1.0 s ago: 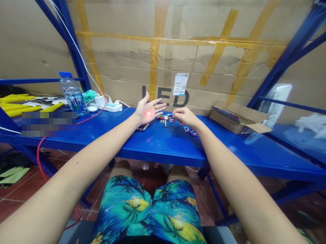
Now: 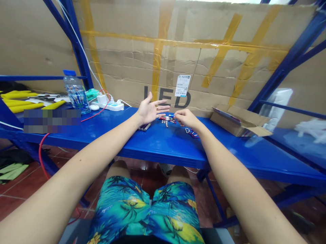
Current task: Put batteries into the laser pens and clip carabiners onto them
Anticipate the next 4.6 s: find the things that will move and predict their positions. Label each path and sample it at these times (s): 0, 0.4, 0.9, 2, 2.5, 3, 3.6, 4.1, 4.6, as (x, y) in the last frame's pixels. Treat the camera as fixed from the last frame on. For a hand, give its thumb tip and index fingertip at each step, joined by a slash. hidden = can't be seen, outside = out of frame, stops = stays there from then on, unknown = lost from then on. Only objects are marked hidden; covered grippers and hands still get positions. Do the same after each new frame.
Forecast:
blue laser pen: (171, 115) (173, 112) (164, 114) stops
silver laser pen: hidden (147, 127) (147, 127) (147, 127) (147, 127) (147, 127) (165, 121) (180, 117) (179, 117)
left hand: (154, 91)/(169, 101) (154, 100)/(155, 104) (148, 102)/(150, 105) (152, 108)/(153, 111) (153, 116)/(155, 118) (151, 119)/(152, 122) (151, 120)/(152, 122) (162, 119)/(164, 120) (165, 124)/(170, 127)
right hand: (174, 117)/(175, 120) (175, 114)/(174, 115) (164, 114)/(162, 115) (166, 114)/(162, 114) (168, 111)/(164, 112) (153, 126)/(148, 128) (152, 129)/(154, 131) (182, 117)/(178, 115) (180, 117)/(178, 116)

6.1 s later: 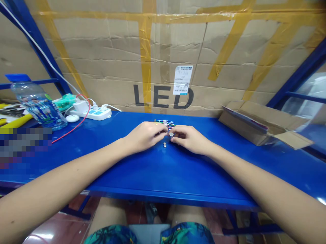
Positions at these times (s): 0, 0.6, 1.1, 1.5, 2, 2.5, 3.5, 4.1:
silver laser pen: (172, 135) (172, 135) (172, 136) (172, 135) (174, 134) (171, 135) (138, 110) (157, 123)
button cell battery: (165, 146) (165, 146) (165, 146) (165, 146) (166, 145) (171, 133) hidden hidden
button cell battery: (165, 143) (165, 143) (165, 143) (171, 134) hidden hidden hidden hidden
left hand: (166, 134)/(167, 134) (163, 133)/(166, 134) (162, 144)/(164, 146) (169, 136)/(171, 138) (164, 146)/(169, 147) (168, 135)/(172, 135) (138, 101)/(138, 101) (163, 123)/(160, 120)
right hand: (171, 138)/(169, 138) (171, 139)/(170, 138) (173, 139)/(169, 139) (172, 138)/(168, 138) (174, 138)/(173, 138) (171, 139)/(168, 139) (145, 138)/(145, 141) (163, 118)/(166, 121)

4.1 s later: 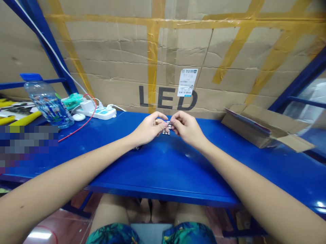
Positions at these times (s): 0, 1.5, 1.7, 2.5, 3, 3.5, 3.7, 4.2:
silver laser pen: (164, 123) (170, 131) (171, 131) (173, 131) (173, 131) (174, 131) (173, 132) (172, 132)
silver pen end cap: (170, 123) (178, 131) stops
left hand: (171, 123)/(168, 121) (177, 132)/(172, 135) (175, 133)/(172, 135) (175, 133)/(175, 136) (174, 130)/(173, 136) (176, 133)/(175, 134) stops
right hand: (170, 119)/(173, 122) (178, 131)/(181, 137) (177, 131)/(183, 137) (178, 131)/(183, 138) (179, 132)/(182, 138) (178, 132)/(183, 138) (176, 133)/(181, 138) (178, 133)/(185, 139)

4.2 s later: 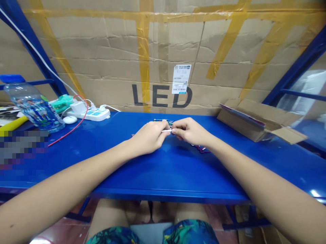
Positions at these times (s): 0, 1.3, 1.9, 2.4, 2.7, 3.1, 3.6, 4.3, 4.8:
silver laser pen: (166, 131) (165, 126) (163, 126) (163, 127) (163, 128) (163, 127) (163, 130) (162, 125) (161, 126)
silver pen end cap: (172, 131) (170, 125) (168, 125) (168, 126) (168, 127) (168, 126) hidden hidden (167, 125)
silver carabiner: hidden (184, 140) (172, 129) (171, 126) stops
left hand: (169, 132)/(169, 133) (168, 127)/(168, 127) (167, 129)/(160, 133) (165, 128)/(162, 132) (166, 129)/(162, 134) (169, 129)/(166, 129) (168, 128)/(167, 128) (164, 126)/(171, 122) (166, 128)/(166, 125)
right hand: (172, 131)/(180, 137) (188, 144)/(189, 145) (170, 130)/(174, 132) (169, 125)/(178, 127) (171, 128)/(175, 128) (172, 125)/(176, 127) (173, 126)/(177, 129) (174, 121)/(173, 125) (168, 127)/(169, 125)

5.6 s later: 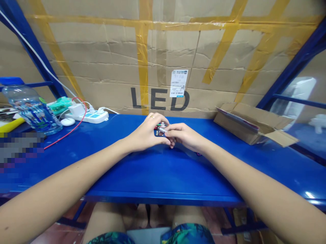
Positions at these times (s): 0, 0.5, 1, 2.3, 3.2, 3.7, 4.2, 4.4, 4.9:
silver laser pen: (162, 131) (164, 130) (164, 130) (167, 129) (167, 130) (169, 126) stops
left hand: (172, 139)/(169, 127) (141, 100)/(161, 111) (138, 98)/(160, 111) (141, 100)/(160, 115) (143, 101)/(161, 117) (144, 102)/(162, 117) (143, 103)/(161, 115) stops
right hand: (165, 135)/(166, 138) (166, 133)/(164, 137) (167, 133)/(166, 137) (168, 131)/(170, 137) (168, 132)/(165, 136) (169, 129)/(167, 133) stops

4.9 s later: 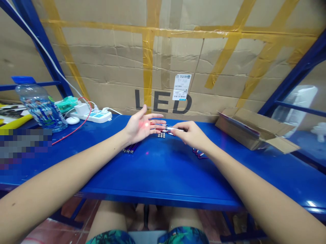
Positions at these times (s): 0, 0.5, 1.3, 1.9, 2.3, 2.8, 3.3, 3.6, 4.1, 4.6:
silver laser pen: (173, 128) (175, 124) (159, 122) stops
purple laser pen: hidden (135, 146) (135, 146) (135, 146) (135, 146) (135, 146) (135, 146) (135, 146) (137, 145) (172, 134)
left hand: (147, 104)/(164, 116) (148, 104)/(154, 114) (142, 114)/(144, 114) (142, 114)/(145, 114) (143, 116)/(145, 115) (144, 121)/(147, 121) (140, 136)/(140, 139) (139, 137)/(139, 139) (140, 137)/(139, 139) (152, 143)/(154, 139)
right hand: (171, 130)/(171, 136) (173, 124)/(174, 129) (160, 122)/(158, 123) (164, 123)/(161, 124) (162, 123)/(160, 124) (162, 123)/(160, 124) (161, 119)/(156, 122) (141, 151)/(134, 150) (135, 148)/(138, 148) (173, 139)/(172, 132)

